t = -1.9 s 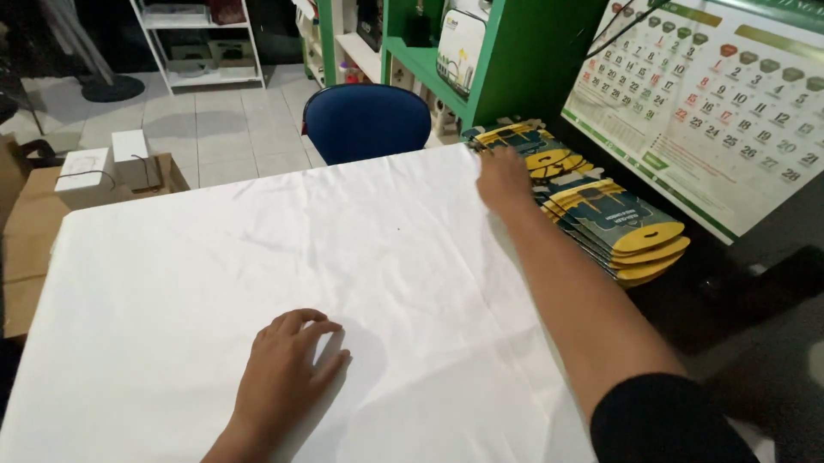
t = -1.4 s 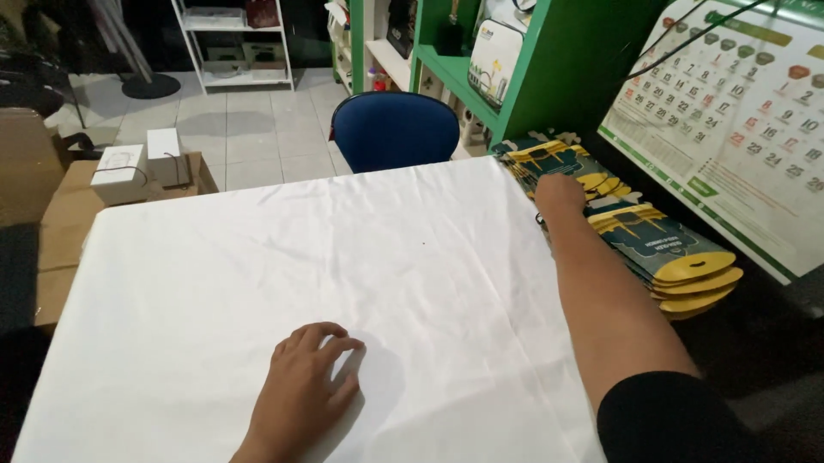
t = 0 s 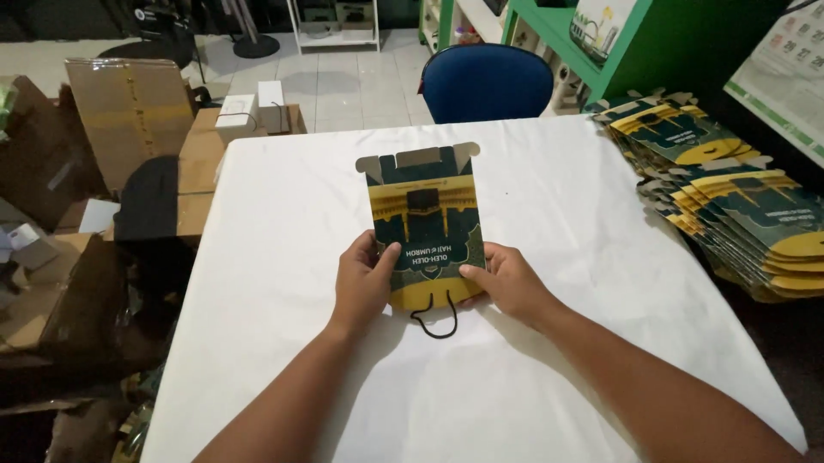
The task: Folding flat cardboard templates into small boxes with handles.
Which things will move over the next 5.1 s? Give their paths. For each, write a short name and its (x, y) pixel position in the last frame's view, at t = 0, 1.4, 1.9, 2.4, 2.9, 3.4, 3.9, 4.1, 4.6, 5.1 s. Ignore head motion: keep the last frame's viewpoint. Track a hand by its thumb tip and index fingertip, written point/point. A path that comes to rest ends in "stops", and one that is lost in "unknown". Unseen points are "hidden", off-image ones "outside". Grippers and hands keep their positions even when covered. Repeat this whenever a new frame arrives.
green and yellow cardboard box template: (425, 225) (438, 243) (448, 251) (453, 250) (461, 267) stops
left hand: (404, 246)/(405, 233) (477, 296)/(387, 208) (488, 303)/(406, 212) (491, 310)/(399, 216) (441, 276)/(442, 237) (438, 271)/(437, 261) (428, 262)/(433, 256) (424, 257)/(433, 254) (409, 246)/(420, 229) (479, 298)/(477, 270)
right hand: (457, 266)/(454, 265) (451, 299)/(463, 248) (480, 283)/(477, 214) (465, 278)/(476, 233) (487, 277)/(494, 248) (485, 280)/(480, 255) (484, 274)/(494, 248) (489, 270)/(493, 256) (497, 280)/(523, 241) (490, 296)/(493, 262)

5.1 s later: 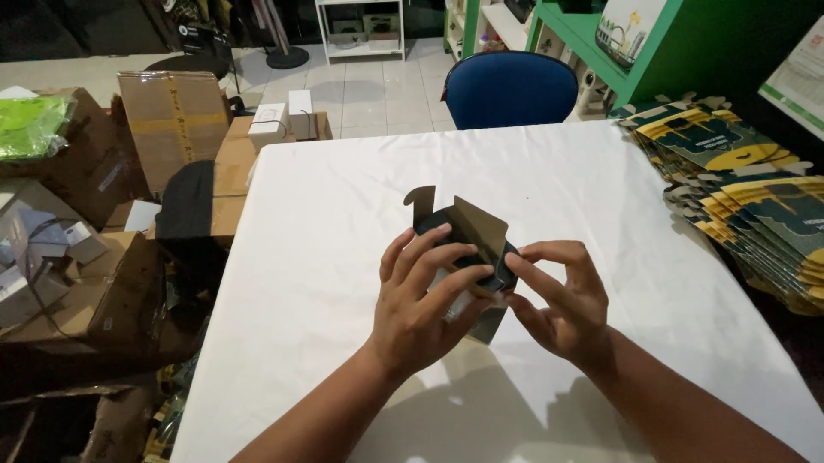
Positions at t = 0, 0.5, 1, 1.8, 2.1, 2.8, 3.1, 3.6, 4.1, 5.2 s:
green and yellow cardboard box template: (470, 268) (472, 269) (491, 266) (470, 262) (465, 250) (476, 255) (474, 253) (451, 249) (441, 245) (443, 245)
left hand: (494, 297)/(492, 269) (494, 302)/(497, 286) (511, 309)/(518, 307) (463, 256)/(472, 239) (462, 236)/(464, 224) (485, 252)/(470, 227) (481, 251)/(468, 227) (462, 239)/(454, 172) (459, 223)/(440, 150) (430, 255)/(428, 217)
right hand: (505, 296)/(508, 262) (517, 287)/(487, 261) (527, 286)/(505, 269) (499, 235)/(492, 235) (486, 217)/(477, 225) (493, 228)/(480, 244) (487, 230)/(472, 241) (462, 229)/(458, 175) (484, 253)/(462, 219) (461, 241)/(467, 225)

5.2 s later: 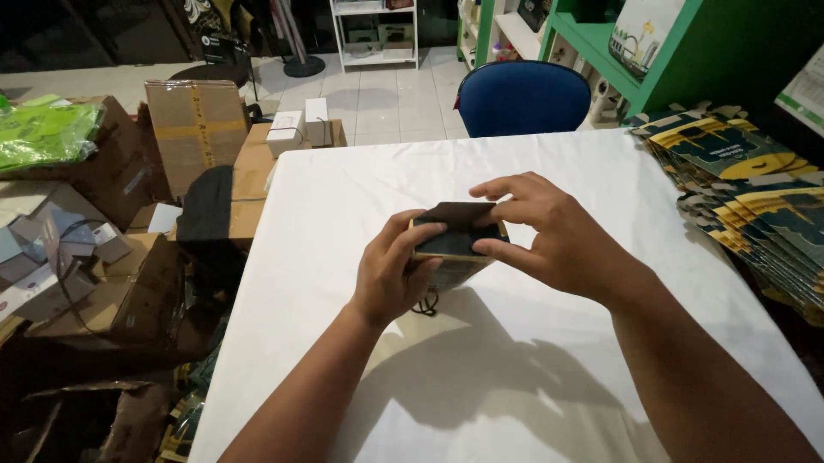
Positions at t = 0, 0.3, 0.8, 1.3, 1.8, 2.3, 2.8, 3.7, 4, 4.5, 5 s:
green and yellow cardboard box template: (456, 250) (463, 242) (455, 245) (456, 240) (458, 239) (463, 239) (463, 244) (462, 244) (442, 245) stops
left hand: (443, 260)/(441, 222) (451, 256)/(448, 231) (457, 259)/(447, 232) (452, 256)/(440, 229) (456, 258)/(446, 233) (461, 263)/(448, 234) (461, 270)/(452, 246) (453, 264)/(449, 242) (419, 240)/(418, 222) (422, 233)/(401, 194) (463, 291)/(432, 212)
right hand: (473, 246)/(479, 231) (463, 248)/(481, 246) (462, 230)/(462, 230) (462, 231)/(470, 230) (466, 247)/(457, 242) (461, 258)/(473, 255) (463, 255)/(467, 265) (460, 253)/(458, 250) (465, 246)/(471, 189) (453, 248)/(456, 228) (438, 259)/(439, 218)

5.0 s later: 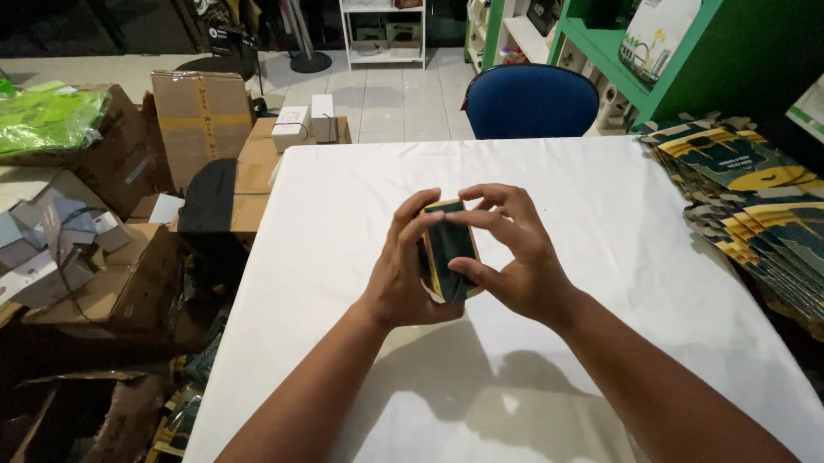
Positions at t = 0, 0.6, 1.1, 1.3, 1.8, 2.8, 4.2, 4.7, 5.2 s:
green and yellow cardboard box template: (449, 251) (456, 251) (459, 253) (460, 254) (448, 230) (434, 152) (465, 242) (476, 239) (464, 240)
left hand: (470, 294)/(443, 213) (475, 289)/(444, 226) (472, 292)/(447, 230) (471, 293)/(450, 232) (476, 268)/(425, 215) (406, 218)/(365, 173) (482, 287)/(442, 207) (483, 287)/(441, 213) (485, 285)/(435, 207)
right hand: (448, 260)/(450, 220) (466, 234)/(478, 215) (478, 230)/(472, 221) (473, 238)/(463, 232) (448, 261)/(454, 190) (467, 250)/(471, 286) (485, 252)/(485, 251) (589, 174)/(575, 171) (498, 225)/(490, 204)

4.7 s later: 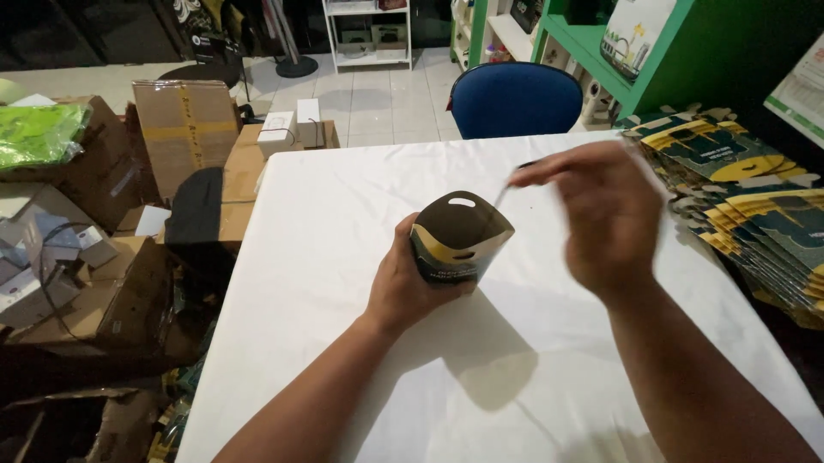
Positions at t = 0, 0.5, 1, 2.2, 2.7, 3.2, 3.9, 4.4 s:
green and yellow cardboard box template: (457, 242) (448, 242) (444, 251) stops
left hand: (468, 288)/(424, 216) (471, 287)/(417, 210) (448, 262)/(439, 218) (430, 242)/(407, 228) (433, 236)/(417, 229) (390, 212)/(415, 237) (390, 213)/(415, 231) (443, 245)/(422, 237)
right hand: (561, 173)/(549, 170) (478, 226)/(470, 206) (472, 216)/(474, 219) (481, 236)/(472, 222) (477, 237)/(461, 226) (483, 213)/(468, 234) (484, 213)/(472, 205) (477, 217)/(466, 230)

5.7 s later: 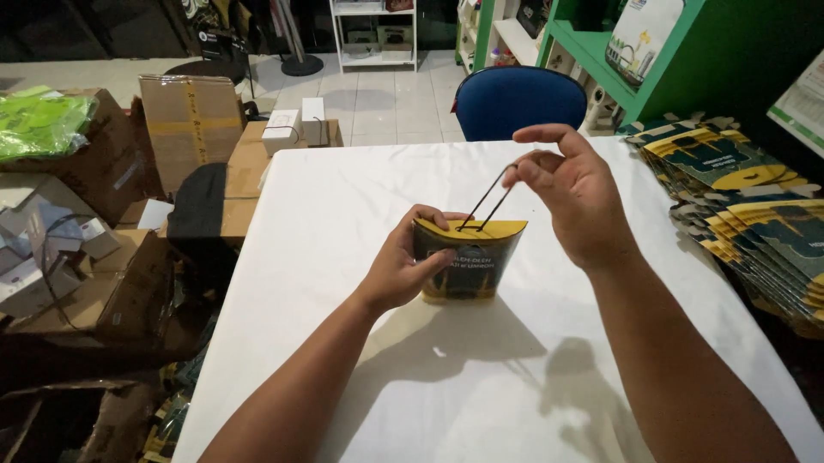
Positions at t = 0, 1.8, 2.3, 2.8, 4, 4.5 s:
green and yellow cardboard box template: (465, 260) (145, 191) (140, 323) hidden hidden hidden
green and yellow cardboard box template: (718, 158) hidden hidden hidden (721, 144) (708, 86)
left hand: (459, 257)/(446, 230) (125, 228)/(143, 220) (143, 352)/(117, 356) (197, 335)/(179, 332) (460, 274)/(458, 262) (458, 272)/(456, 262)
right hand: (521, 161)/(513, 140) (466, 247)/(458, 262) unknown

